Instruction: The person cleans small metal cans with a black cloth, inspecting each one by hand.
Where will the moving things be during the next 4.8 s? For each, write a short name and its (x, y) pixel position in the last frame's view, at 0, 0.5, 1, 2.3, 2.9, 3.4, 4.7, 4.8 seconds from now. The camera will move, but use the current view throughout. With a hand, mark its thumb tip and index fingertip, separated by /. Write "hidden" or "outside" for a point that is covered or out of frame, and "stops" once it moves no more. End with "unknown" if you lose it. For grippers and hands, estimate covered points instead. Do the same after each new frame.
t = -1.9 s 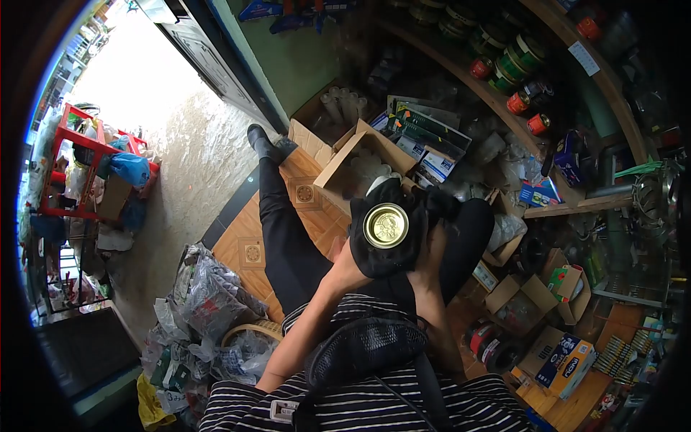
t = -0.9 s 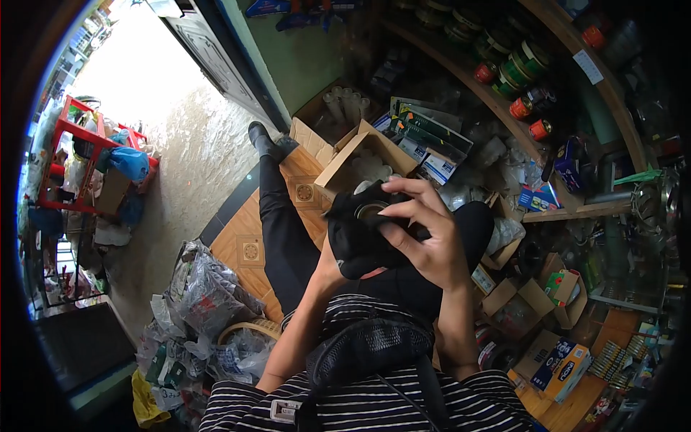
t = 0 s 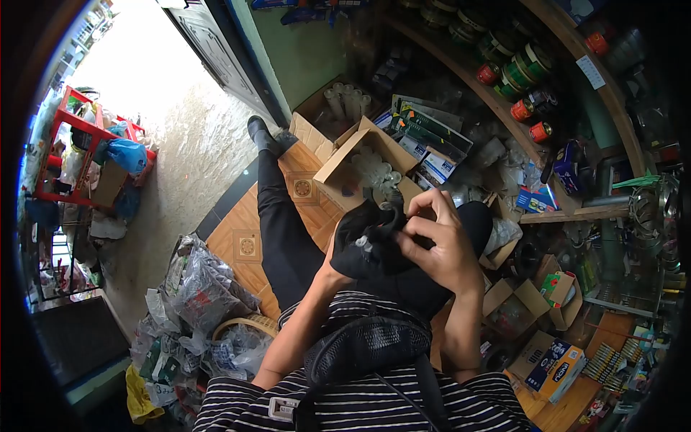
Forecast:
small orange can with gold lid: (368, 227) (365, 232) (354, 231) (384, 216) (473, 181) (548, 137) (550, 127) (553, 124)
black cloth: (369, 238) (362, 229) (365, 226) (362, 207) (394, 193) (318, 173) (335, 182) (333, 180)
left hand: (393, 247)/(390, 219) (332, 216)/(365, 205) (332, 201)/(365, 195) (377, 199)/(378, 197) (353, 188)/(360, 178) (324, 175)/(322, 168) (331, 177)/(332, 168) (333, 175)/(333, 166)
right hand: (393, 242)/(404, 231) (391, 234)/(406, 230) (367, 235)/(378, 222) (413, 247)/(417, 199) (513, 188)/(500, 167) (551, 131)/(565, 128) (553, 116)/(567, 112) (555, 110)/(569, 111)

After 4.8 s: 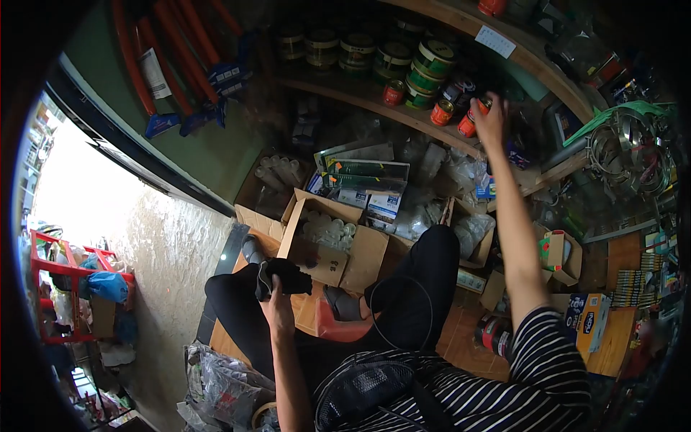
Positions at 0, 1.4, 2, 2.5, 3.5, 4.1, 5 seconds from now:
small orange can with gold lid: (492, 5) (492, 5) (492, 5) (492, 5) (492, 5) (494, 3) (273, 253)
black cloth: (283, 279) (364, 278) (349, 287) (331, 286) (348, 271) (331, 278) (341, 284)
left hand: (280, 276)/(278, 265) (374, 296)/(374, 268) (331, 290)/(327, 281) (293, 284)/(295, 281) (449, 30)/(442, 24) (501, 6)/outside (242, 262)/(254, 251)
right hand: (473, 100)/(488, 92) (350, 278)/(343, 258) (339, 281)/(331, 276) (335, 284)/(323, 276) (342, 268)/(327, 264) (337, 274)/(322, 274) (345, 267)/(329, 264)

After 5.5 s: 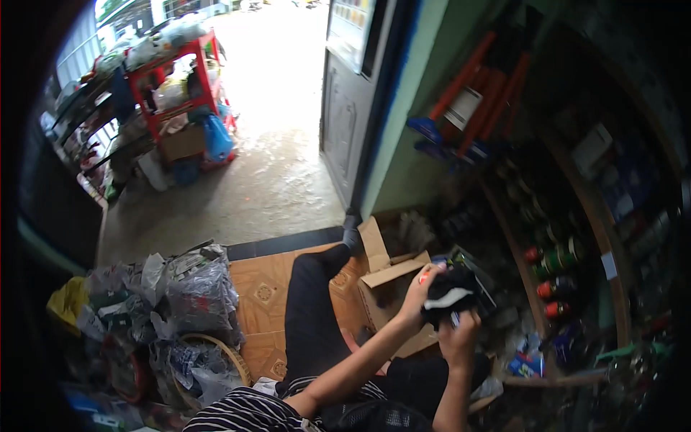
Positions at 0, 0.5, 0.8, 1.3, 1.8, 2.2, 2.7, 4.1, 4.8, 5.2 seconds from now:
small orange can with gold lid: (430, 279) (453, 298) (447, 297) (455, 306) hidden hidden hidden hidden hidden hidden
black cloth: (451, 298) (471, 316) (470, 316) (470, 320) (437, 299) (428, 310) (424, 314) (417, 308) (424, 310) (427, 314)
left hand: (437, 263)/(446, 269) (468, 289)/(460, 287) (456, 279)/(457, 285) (468, 293)/(465, 299) (467, 279)/(476, 283) (464, 295)/(474, 289) (477, 320)/(475, 305) (457, 311)/(464, 297) (459, 300)/(463, 289) (465, 315)/(470, 301)
right hand: (440, 308)/(447, 297) (446, 328)/(466, 313) (444, 339)/(469, 314) (458, 334)/(463, 322) (421, 332)/(425, 318) (443, 319)/(461, 295) (469, 316)/(480, 299) (450, 340)/(454, 331) (464, 324)/(473, 308) (470, 323)/(475, 311)

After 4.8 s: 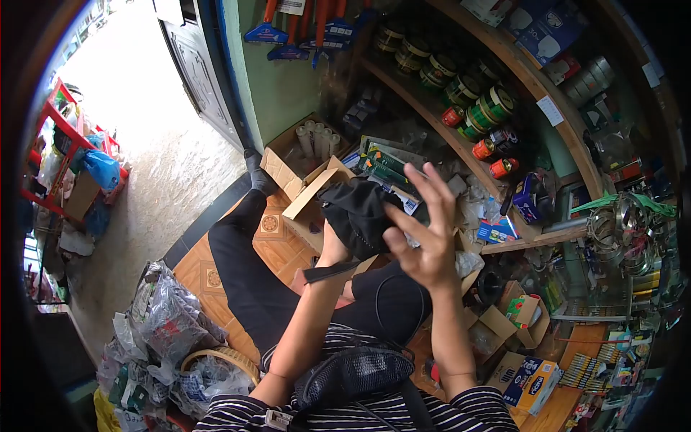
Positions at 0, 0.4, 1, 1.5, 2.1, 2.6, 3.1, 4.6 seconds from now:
small orange can with gold lid: hidden hidden hidden (315, 200) (251, 189) (248, 202) (255, 192) (269, 202)
black cloth: (358, 216) (364, 220) (372, 232) (361, 258) (318, 265) (318, 265) (318, 265) hidden
left hand: (365, 202)/(366, 186) (381, 217)/(382, 197) (384, 221)/(390, 198) (295, 170)/(312, 183) (240, 176)/(255, 175) (238, 195)/(247, 195) (243, 189)/(256, 187) (256, 195)/(268, 198)
right hand: (378, 234)/(382, 208) (388, 228)/(390, 210) (389, 242)/(407, 206) (365, 285)/(363, 268) (342, 275)/(338, 273) (302, 269)/(301, 261) (308, 264)/(308, 265) (288, 235)/(291, 236)

